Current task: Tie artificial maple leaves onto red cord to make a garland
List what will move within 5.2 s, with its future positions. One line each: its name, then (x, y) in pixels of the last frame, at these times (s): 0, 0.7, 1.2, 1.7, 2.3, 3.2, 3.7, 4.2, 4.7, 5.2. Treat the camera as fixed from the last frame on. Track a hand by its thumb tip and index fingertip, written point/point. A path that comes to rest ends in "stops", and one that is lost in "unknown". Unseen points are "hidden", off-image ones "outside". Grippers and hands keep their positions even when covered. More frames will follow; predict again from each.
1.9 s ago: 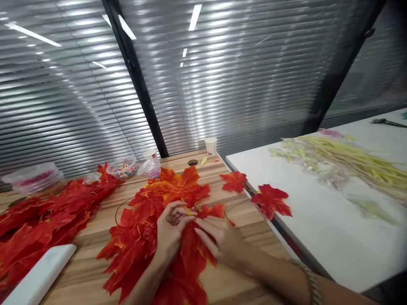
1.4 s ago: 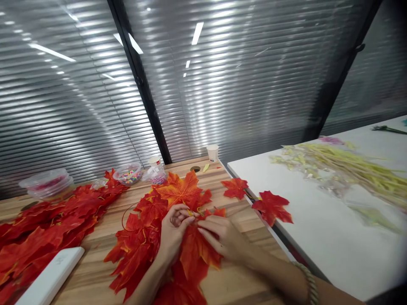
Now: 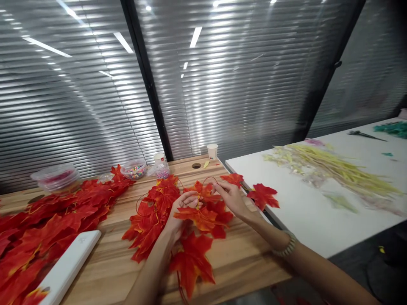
red maple leaf garland on red cord: (197, 225) (200, 225) (200, 226) (203, 223) (205, 220) (203, 222) (203, 223) (204, 225) (199, 225) (200, 223)
left hand: (197, 202)/(196, 194) (202, 204)/(200, 196) (200, 202)/(199, 196) (202, 203)/(199, 196) (200, 206)/(205, 203) (200, 205)/(203, 200) (201, 205)/(201, 197) (203, 207)/(205, 202) (199, 203)/(197, 196) (202, 204)/(199, 194)
right hand: (215, 185)/(212, 193) (212, 181)/(203, 181) (214, 183)/(207, 183) (211, 185)/(208, 190) (224, 177)/(216, 179) (244, 163)/(237, 165) (258, 188)/(252, 191) (222, 199)/(213, 183) (207, 198)/(201, 200) (210, 203)/(201, 201)

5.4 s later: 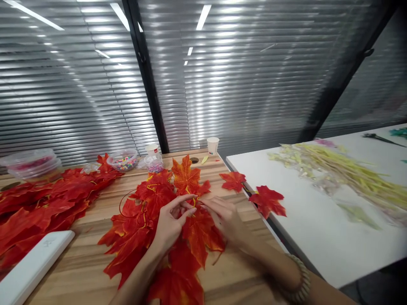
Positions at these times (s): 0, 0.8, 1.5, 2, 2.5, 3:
red maple leaf garland on red cord: (194, 233) (195, 236) (194, 238) (194, 239) stops
left hand: (196, 210)/(195, 197) (194, 212)/(198, 199) (194, 213)/(199, 201) stops
right hand: (208, 207)/(196, 204) (209, 212)/(200, 208) (209, 212)/(200, 210) stops

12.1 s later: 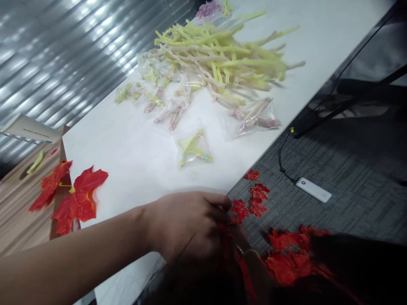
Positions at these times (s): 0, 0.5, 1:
red maple leaf garland on red cord: hidden (268, 279) outside
left hand: (220, 256)/(202, 253) (222, 252)/(201, 244) outside/(199, 297)

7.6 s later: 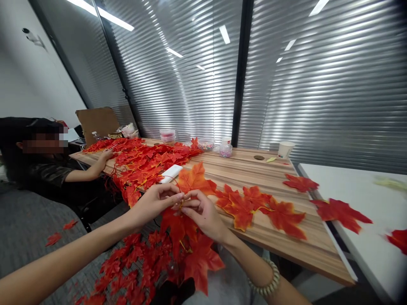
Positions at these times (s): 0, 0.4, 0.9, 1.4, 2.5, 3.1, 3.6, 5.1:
red maple leaf garland on red cord: (188, 233) (196, 227) (176, 221) (173, 236) (157, 247) (156, 243) (161, 243) (192, 242)
left hand: (184, 196)/(184, 199) (185, 185)/(181, 189) (170, 185)/(174, 188) (180, 206)/(181, 205) (154, 220)/(153, 217) (155, 207)/(152, 211) (164, 204)/(161, 210) (135, 245)/(131, 251)
right hand: (182, 208)/(185, 201) (197, 204)/(191, 197) (197, 188)/(191, 183) (184, 178)/(176, 188) (170, 191)/(163, 199) (178, 230)/(170, 224) (161, 243)/(161, 234) (212, 179)/(209, 178)

